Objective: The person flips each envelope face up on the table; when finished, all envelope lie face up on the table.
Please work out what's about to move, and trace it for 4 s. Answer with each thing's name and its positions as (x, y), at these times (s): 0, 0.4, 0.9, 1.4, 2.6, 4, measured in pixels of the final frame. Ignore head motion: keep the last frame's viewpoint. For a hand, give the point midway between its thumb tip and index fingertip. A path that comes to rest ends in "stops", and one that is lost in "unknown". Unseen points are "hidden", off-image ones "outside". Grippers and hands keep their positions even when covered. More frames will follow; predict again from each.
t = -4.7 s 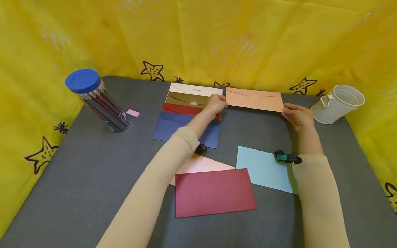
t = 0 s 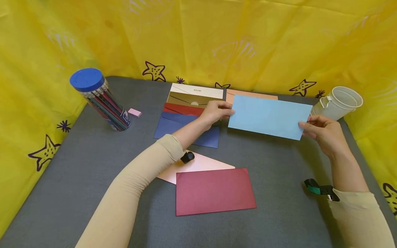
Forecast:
light blue envelope: (270, 117) (269, 117) (261, 117) (257, 118) (255, 115) (256, 111)
left hand: (232, 109) (231, 108) (227, 112) (227, 118) (231, 113) (216, 177)
right hand: (303, 124) (301, 121) (292, 122) (285, 122) (280, 120) (242, 173)

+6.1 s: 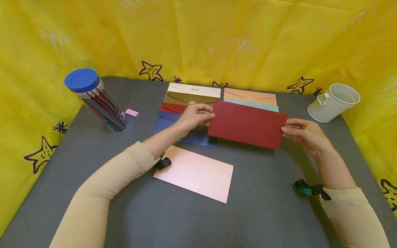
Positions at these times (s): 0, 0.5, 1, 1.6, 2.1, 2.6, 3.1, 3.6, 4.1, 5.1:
dark red envelope: (247, 125) (254, 117) (252, 116) (258, 121) (254, 123) stops
pale pink envelope: (195, 174) (195, 174) (195, 174) (195, 174) (195, 174) (195, 174) (195, 174) (195, 174) (195, 174) (214, 162)
left hand: (212, 114) (216, 112) (217, 111) (225, 118) (228, 121) (229, 123) (228, 130) (203, 158) (194, 163) (198, 147)
right hand: (284, 126) (290, 122) (287, 121) (290, 126) (286, 128) (283, 130) (277, 126) (241, 148) (224, 172) (243, 158)

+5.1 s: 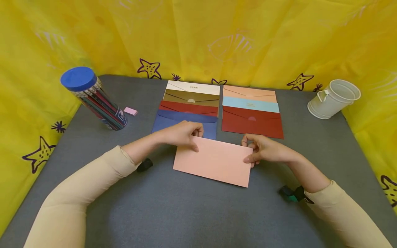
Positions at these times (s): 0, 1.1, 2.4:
pale pink envelope: (213, 161) (263, 118) (254, 133)
left hand: (197, 145) (224, 112) (221, 127)
right hand: (243, 156) (299, 123) (284, 136)

